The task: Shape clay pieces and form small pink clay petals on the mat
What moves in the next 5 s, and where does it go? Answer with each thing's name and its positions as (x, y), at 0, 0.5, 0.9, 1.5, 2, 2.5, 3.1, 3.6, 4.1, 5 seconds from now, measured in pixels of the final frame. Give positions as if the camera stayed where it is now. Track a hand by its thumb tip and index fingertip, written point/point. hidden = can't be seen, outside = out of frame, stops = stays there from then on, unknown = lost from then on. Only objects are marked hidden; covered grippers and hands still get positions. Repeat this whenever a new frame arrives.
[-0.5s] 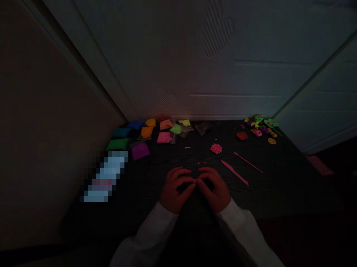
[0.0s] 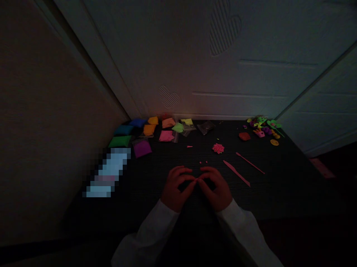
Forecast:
left hand: (193, 183)/(195, 180) (193, 182)/(195, 179) (193, 183)/(194, 177) (192, 180)/(194, 176) (187, 187)/(192, 181) (184, 191)/(188, 187) (186, 197)/(189, 188) (187, 192)/(190, 179) (187, 191)/(191, 180) (190, 190)/(193, 179)

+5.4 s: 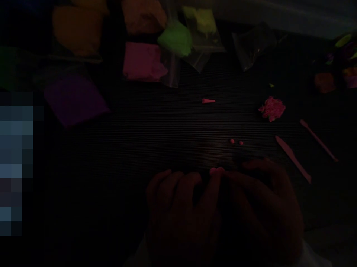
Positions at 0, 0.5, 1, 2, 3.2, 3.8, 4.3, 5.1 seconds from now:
left hand: (210, 195)/(218, 173) (211, 195)/(219, 173) (213, 195)/(221, 171) (214, 196)/(219, 175) (211, 198)/(215, 178) (210, 200)/(215, 179) (212, 195)/(212, 176) (213, 200)/(217, 179)
right hand: (237, 186)/(229, 173) (237, 186)/(228, 170) (238, 191)/(229, 174) (235, 197)/(225, 179) (245, 155)/(245, 138) (253, 170)/(249, 161) (253, 187)/(249, 168) (250, 197)/(249, 173)

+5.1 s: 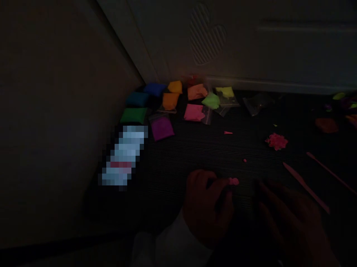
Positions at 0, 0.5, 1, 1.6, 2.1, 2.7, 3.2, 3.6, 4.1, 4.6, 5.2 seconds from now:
left hand: (229, 193)/(232, 180) (227, 194)/(230, 179) (227, 193)/(231, 178) (228, 192)/(230, 180) (251, 206)/(254, 191) (261, 206)/(263, 189) (262, 208)/(262, 188) (260, 208)/(259, 187) (262, 211)/(260, 188) (261, 213)/(263, 188) (230, 192)/(233, 181)

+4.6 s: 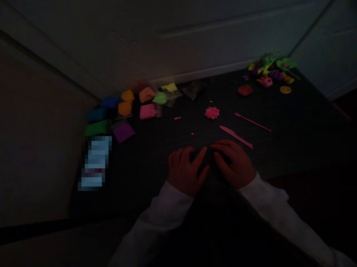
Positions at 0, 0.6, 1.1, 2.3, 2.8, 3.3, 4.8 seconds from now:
left hand: (206, 167)/(205, 149) (178, 159)/(180, 151) stops
right hand: (216, 155)/(211, 147) (210, 161)/(204, 149) (208, 161)/(203, 148) (208, 163)/(203, 150) (208, 163)/(204, 149) (210, 163)/(204, 151) (232, 143)/(233, 134)

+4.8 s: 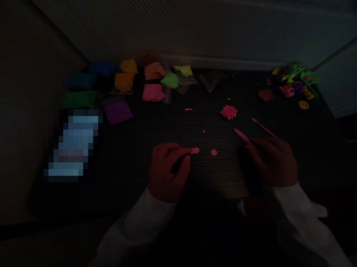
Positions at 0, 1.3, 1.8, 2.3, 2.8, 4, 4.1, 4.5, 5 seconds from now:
small pink clay piece: (214, 152) (209, 151) (209, 151) (209, 151) (209, 152) (209, 152) (209, 153) (191, 161) (194, 165)
left hand: (186, 159)/(190, 150) (187, 161)/(192, 150) (187, 160)/(192, 150) (186, 160)/(191, 151) (186, 161)/(191, 150) (186, 161)/(192, 151) (186, 161)/(192, 151) (200, 170)/(199, 160) (196, 168)/(198, 163)
right hand: (247, 151)/(249, 141) (217, 154)/(216, 150) (218, 154)/(217, 149) (217, 153)/(217, 150) (217, 154)/(216, 151) (218, 157)/(216, 153) (219, 157)/(217, 153) (204, 163)/(201, 162) (204, 171)/(201, 164)

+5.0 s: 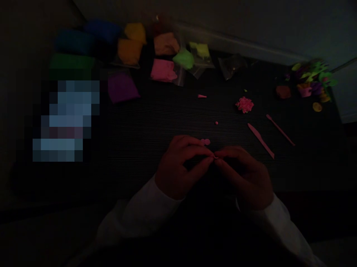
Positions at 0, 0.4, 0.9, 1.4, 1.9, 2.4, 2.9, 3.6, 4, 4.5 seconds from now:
right hand: (218, 164)/(216, 157) (222, 160)/(217, 158) (224, 159)/(217, 158) (222, 158)/(216, 157) stops

